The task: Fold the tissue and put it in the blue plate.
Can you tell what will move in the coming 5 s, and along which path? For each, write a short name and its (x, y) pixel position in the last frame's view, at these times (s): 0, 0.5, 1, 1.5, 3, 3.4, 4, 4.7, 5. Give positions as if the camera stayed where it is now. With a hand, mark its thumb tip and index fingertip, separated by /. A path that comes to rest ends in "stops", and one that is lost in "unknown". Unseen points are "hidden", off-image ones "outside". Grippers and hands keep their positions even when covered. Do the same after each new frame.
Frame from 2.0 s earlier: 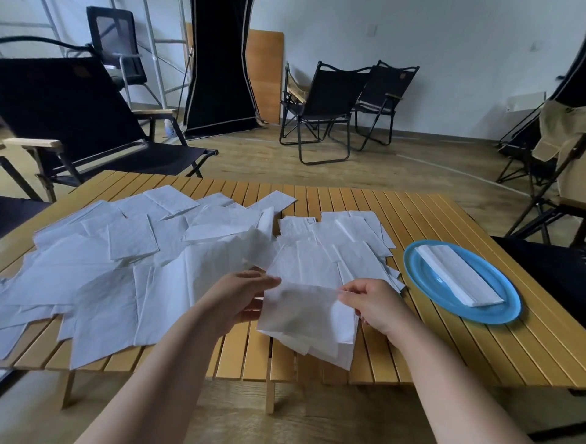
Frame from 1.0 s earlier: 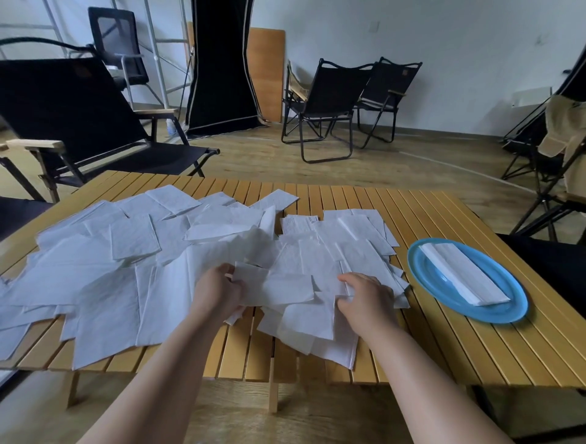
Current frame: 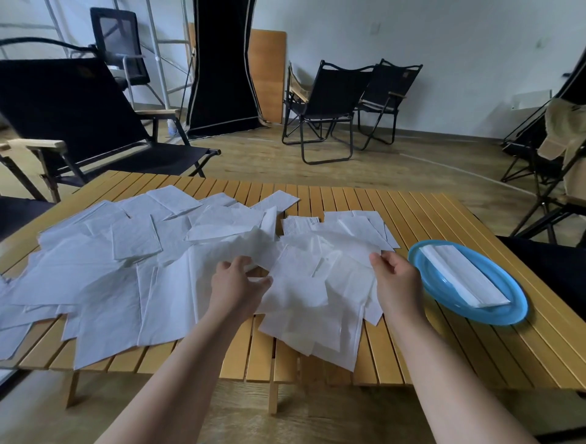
white folded tissue: (293, 292) (292, 296) (269, 305) (252, 305) (304, 292) (301, 289) (299, 298) (289, 295) (289, 292)
white folded tissue: (343, 252) (327, 238) (311, 278) (306, 274) hidden hidden hidden hidden hidden
white folded tissue: (313, 325) (313, 325) (313, 325) (313, 325) (313, 325) (308, 327) (354, 279) (291, 290) (288, 291)
left hand: (270, 275)/(251, 258) (300, 266)/(265, 228) (280, 257)/(284, 251) (276, 257)/(275, 259) (287, 296)/(294, 288) (284, 302)/(293, 293) (282, 299)/(291, 291) (268, 265)/(265, 256) (262, 264)/(254, 252)
right hand: (375, 253)/(370, 256) (371, 240)/(361, 246) (342, 262)/(356, 234) (338, 258)/(339, 256) (351, 308)/(353, 322) (341, 311)/(343, 315) (384, 246)/(382, 253) (325, 266)/(334, 261) (323, 267)/(324, 269)

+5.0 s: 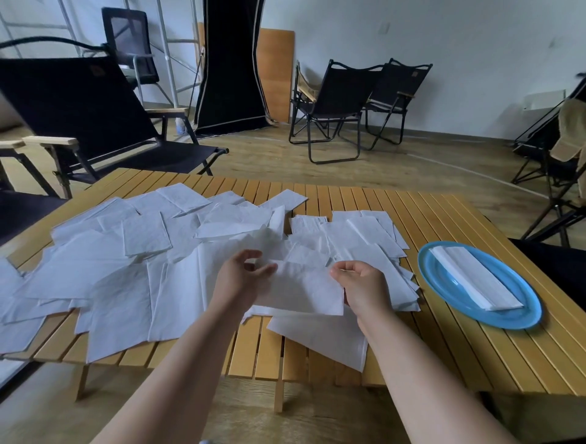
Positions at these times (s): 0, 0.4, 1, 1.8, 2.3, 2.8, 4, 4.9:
white folded tissue: (298, 291) (294, 290) (295, 296) (313, 268) (315, 273) (320, 274) (347, 264) (483, 234)
left hand: (271, 262)/(263, 250) (257, 272)/(259, 257) (261, 290)/(264, 260) (286, 263)/(282, 260) (307, 273)/(283, 236) (307, 279)/(302, 282) (295, 265)/(299, 258) (424, 225)/(420, 227)
right hand: (331, 266)/(333, 268) (328, 281)/(337, 291) (333, 290)/(335, 293) (345, 274)/(344, 273) (349, 265)/(345, 259) (351, 260)/(349, 258) (379, 275)/(377, 274) (494, 262)/(494, 263)

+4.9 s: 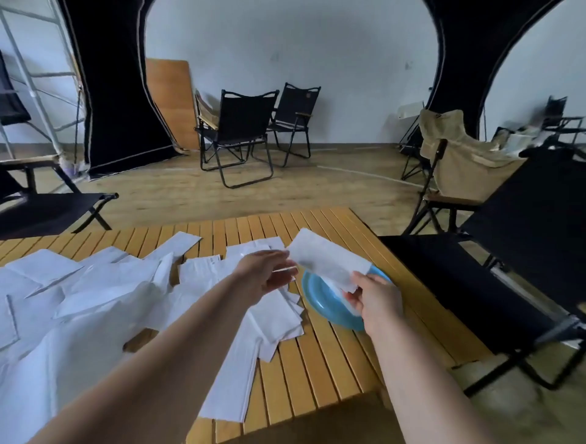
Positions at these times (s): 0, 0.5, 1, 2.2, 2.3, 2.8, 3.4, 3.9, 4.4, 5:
white folded tissue: (328, 259) (356, 274) (352, 281) (355, 299) stops
blue plate: (346, 297) (346, 297) (346, 297) (354, 301) (356, 301) (361, 308) (367, 309) stops
stack of folded white tissues: (344, 295) (344, 295) (344, 295) (349, 303) (351, 303) (356, 309) (365, 307) stops
left hand: (289, 256)/(289, 257) (325, 265)/(330, 264) (320, 284)/(337, 270) (336, 318)/(342, 309) (332, 308)/(329, 287) (345, 333)/(326, 289) (228, 317)/(219, 282) (176, 368)/(176, 335) (174, 374)/(181, 353) (177, 377)/(178, 367)
right hand: (352, 275)/(353, 276) (372, 286)/(371, 293) (357, 303)/(365, 306) (384, 285)/(382, 286) (386, 284)/(383, 285) (412, 295)/(400, 283) (292, 294)/(287, 285) (220, 356)/(220, 344) (195, 359)/(200, 340) (194, 356)/(205, 333)

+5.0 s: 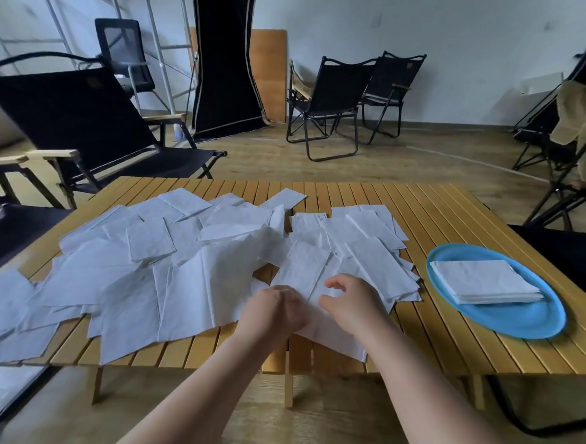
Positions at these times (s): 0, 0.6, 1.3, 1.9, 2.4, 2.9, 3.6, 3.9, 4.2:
white folded tissue: (301, 270) (300, 270) (308, 282) (322, 286) (302, 283) (303, 300) (303, 296) (299, 296) (301, 302)
left hand: (300, 309)/(298, 301) (294, 295)/(296, 297) (290, 276)/(292, 283) (318, 283)/(329, 284) (274, 255)/(306, 259) (297, 272)/(303, 285) (299, 276)/(316, 283) (299, 280)/(304, 286) (302, 290)/(298, 279)
right hand: (322, 292)/(327, 275) (331, 300)/(335, 286) (331, 293)/(334, 281) (334, 283)/(326, 280) (313, 281)/(303, 279) (320, 274)/(323, 297) (353, 267)/(356, 268) (376, 288)/(389, 270) (390, 284)/(389, 278)

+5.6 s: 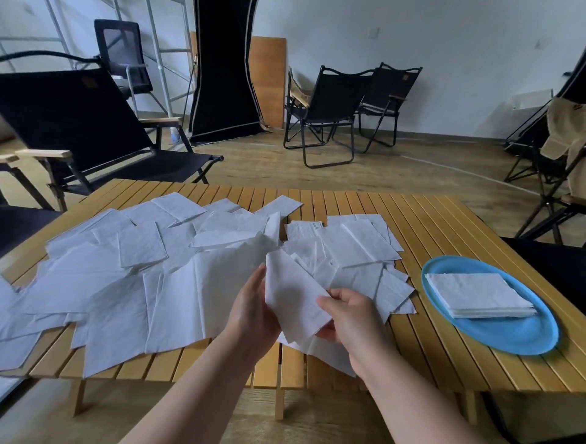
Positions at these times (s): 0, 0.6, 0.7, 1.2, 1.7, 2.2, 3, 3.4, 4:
white folded tissue: (286, 307) (287, 303) (283, 301) (307, 328) (323, 347) (289, 297) (283, 288) (286, 290) (289, 297)
white folded tissue: (299, 295) (296, 294) (294, 292) (298, 289) (305, 281) (289, 284) (279, 288) (282, 290) hidden
left hand: (271, 264)/(296, 266) (255, 269)/(291, 272) (254, 265)/(284, 267) (275, 275)/(301, 278) (283, 281)/(328, 310) (259, 263)/(281, 267) (274, 276)/(278, 270) (279, 279)/(284, 268) (273, 281)/(242, 255)
right hand: (318, 291)/(316, 292) (318, 288)/(313, 287) (319, 295)/(315, 292) (320, 278)/(317, 276) (331, 263)/(330, 259) (315, 284)/(313, 278) (310, 291)/(308, 289) (318, 282)/(327, 278) (336, 285)/(339, 277)

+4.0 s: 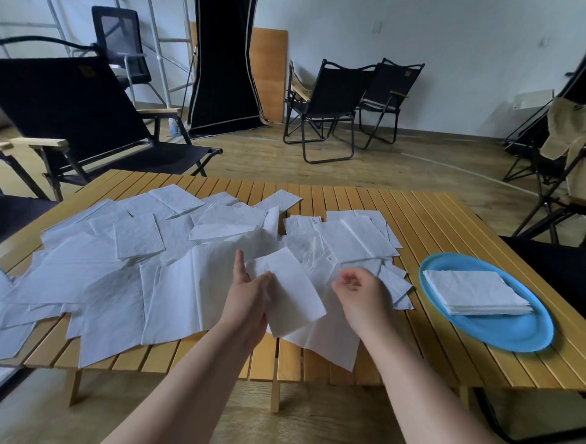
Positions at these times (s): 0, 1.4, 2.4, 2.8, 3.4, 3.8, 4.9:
white folded tissue: (287, 291) (308, 321) (309, 321) (304, 317) (301, 313) (300, 305) (296, 301)
white folded tissue: (362, 267) (304, 254) (303, 294) (302, 294) (302, 286) (299, 296) (295, 297)
left hand: (271, 274)/(241, 248) (273, 265)/(305, 284) (281, 262)/(300, 263) (274, 259)/(300, 261) (287, 268)/(298, 263) (288, 274)/(298, 262) (296, 275)/(295, 264)
right hand: (334, 280)/(337, 272) (336, 259)/(342, 248) (316, 278)/(315, 286) (312, 277)/(309, 282) (312, 278)/(308, 278) (309, 279)/(311, 288) (313, 278)/(305, 289)

